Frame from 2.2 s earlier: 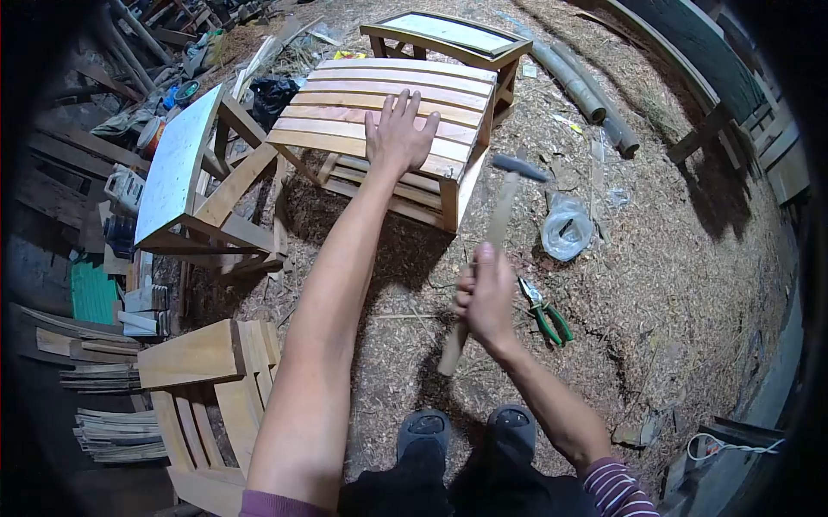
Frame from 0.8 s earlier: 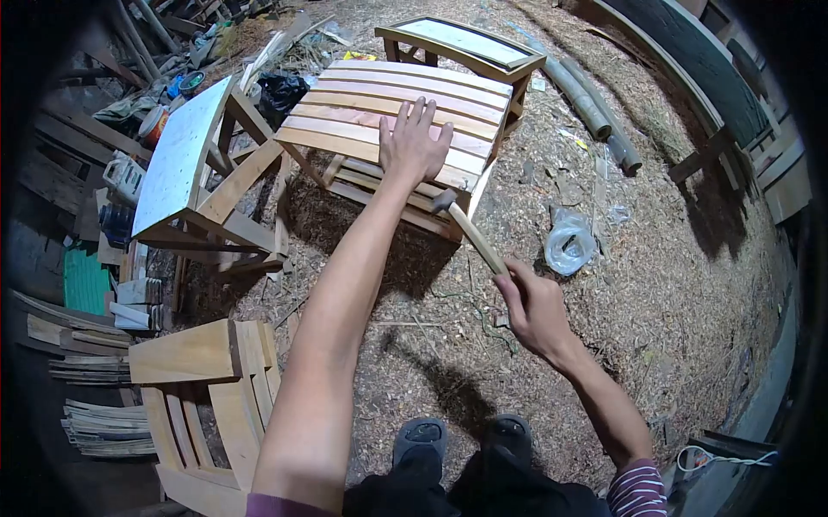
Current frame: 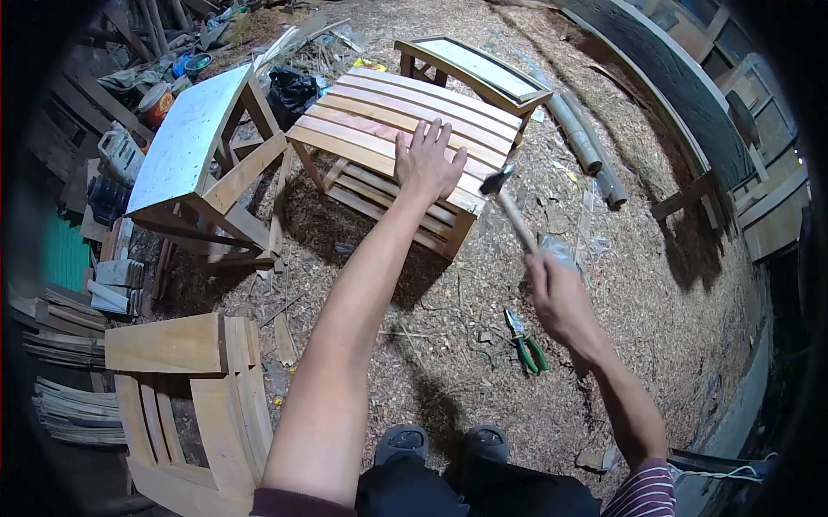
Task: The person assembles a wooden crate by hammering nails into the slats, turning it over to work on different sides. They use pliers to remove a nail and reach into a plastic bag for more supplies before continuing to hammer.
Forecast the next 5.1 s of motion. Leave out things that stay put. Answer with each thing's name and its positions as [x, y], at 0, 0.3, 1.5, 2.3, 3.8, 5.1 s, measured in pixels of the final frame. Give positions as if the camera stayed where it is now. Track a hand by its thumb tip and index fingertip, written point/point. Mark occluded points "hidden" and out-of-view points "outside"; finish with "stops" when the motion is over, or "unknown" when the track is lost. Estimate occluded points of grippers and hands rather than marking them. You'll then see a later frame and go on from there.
wooden-handled hammer: [528, 242] [522, 248] [555, 214] [520, 250] [521, 260] [567, 207]
right hand: [532, 257]/[535, 269] [525, 260]/[528, 268] [548, 236]/[548, 242] [517, 268]/[523, 269] [530, 274]/[527, 265] [561, 231]/[557, 240]

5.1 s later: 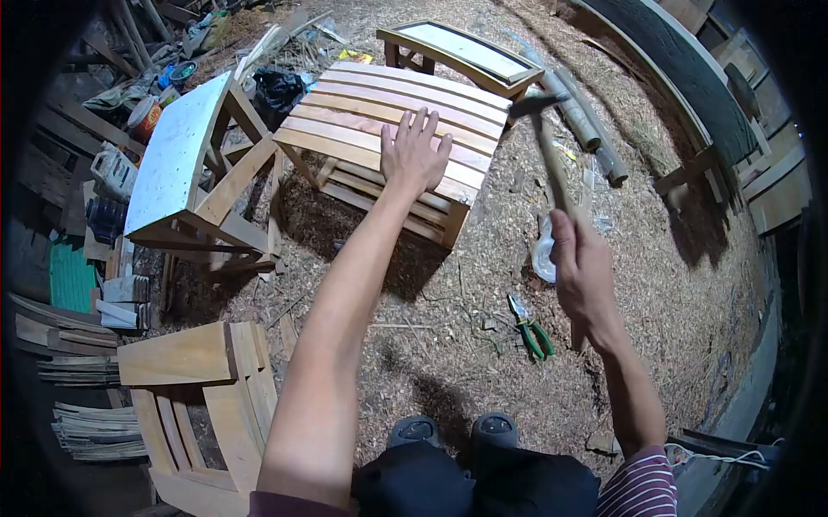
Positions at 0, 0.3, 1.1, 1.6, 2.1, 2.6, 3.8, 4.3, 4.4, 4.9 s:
wooden-handled hammer: [560, 196] [531, 215] [559, 202] [512, 249] [530, 235] [559, 234] [538, 216] [519, 236] [555, 200] [511, 252]
right hand: [554, 222]/[551, 230] [530, 233]/[529, 251] [543, 228]/[538, 235] [519, 254]/[518, 257] [524, 255]/[523, 258] [543, 254]/[533, 255] [524, 242]/[524, 247] [520, 251]/[524, 259] [550, 224]/[543, 231] [504, 260]/[510, 259]

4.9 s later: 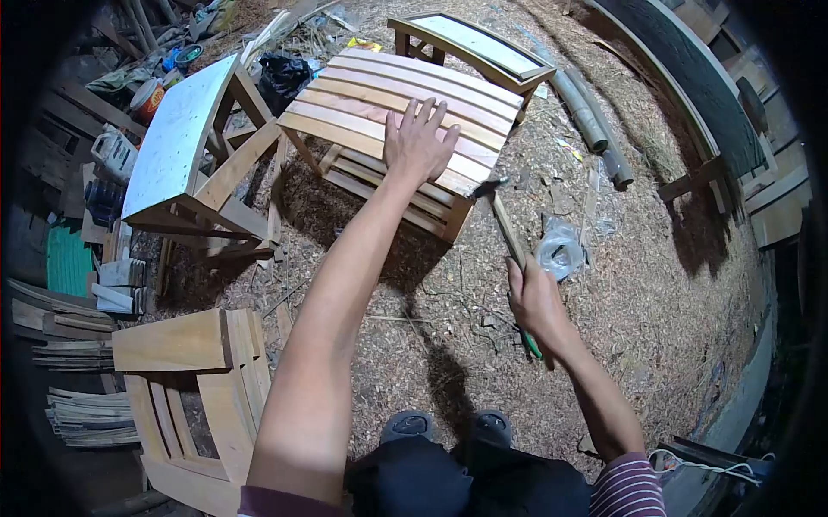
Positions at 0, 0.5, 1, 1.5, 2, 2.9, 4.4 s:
wooden-handled hammer: [516, 251] [538, 225] [573, 202] [523, 240] [559, 196] [516, 236] [501, 175]
right hand: [510, 258]/[515, 257] [539, 242]/[537, 250] [558, 226]/[551, 230] [522, 247]/[522, 250] [547, 221]/[543, 223] [523, 253]/[528, 265] [473, 182]/[476, 172]

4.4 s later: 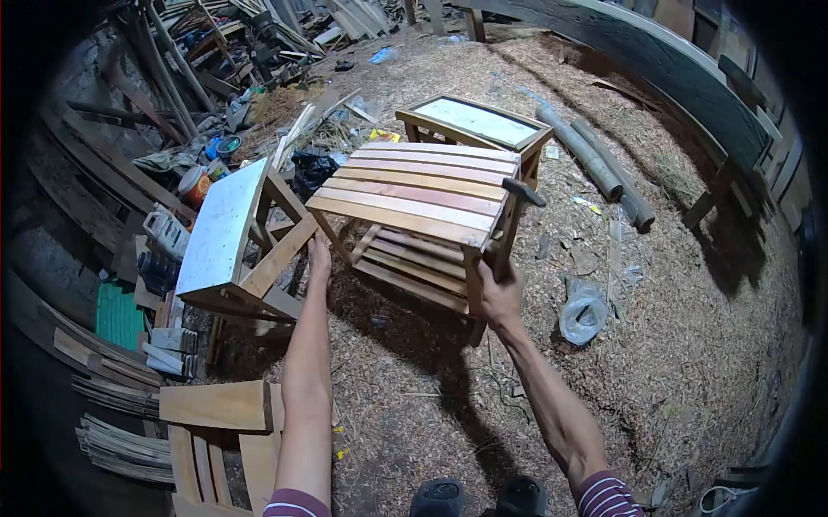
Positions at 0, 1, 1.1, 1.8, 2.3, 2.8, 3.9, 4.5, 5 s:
wooden-handled hammer: [503, 252] [546, 248] [531, 249] [564, 321] [544, 391] [578, 329] [562, 284] [571, 304] [497, 346]
slatted wooden crate: [414, 217] [405, 304] [400, 312] [414, 323] [418, 316] [429, 339] [407, 302] [432, 295] [396, 300]
left hand: [318, 232]/[317, 231] [311, 268]/[305, 287] [312, 279]/[305, 292] [287, 323]/[300, 333] [308, 339]/[311, 333] [299, 305]/[313, 315] [304, 295]/[274, 296] [345, 254]/[350, 260] [372, 278]/[353, 251]
right hand: [478, 264]/[481, 253] [519, 250]/[527, 248] [506, 259]/[515, 257] [545, 314]/[541, 313] [527, 392]/[530, 377] [560, 320]/[559, 314] [544, 269]/[544, 273] [553, 289]/[543, 285] [476, 350]/[470, 344]

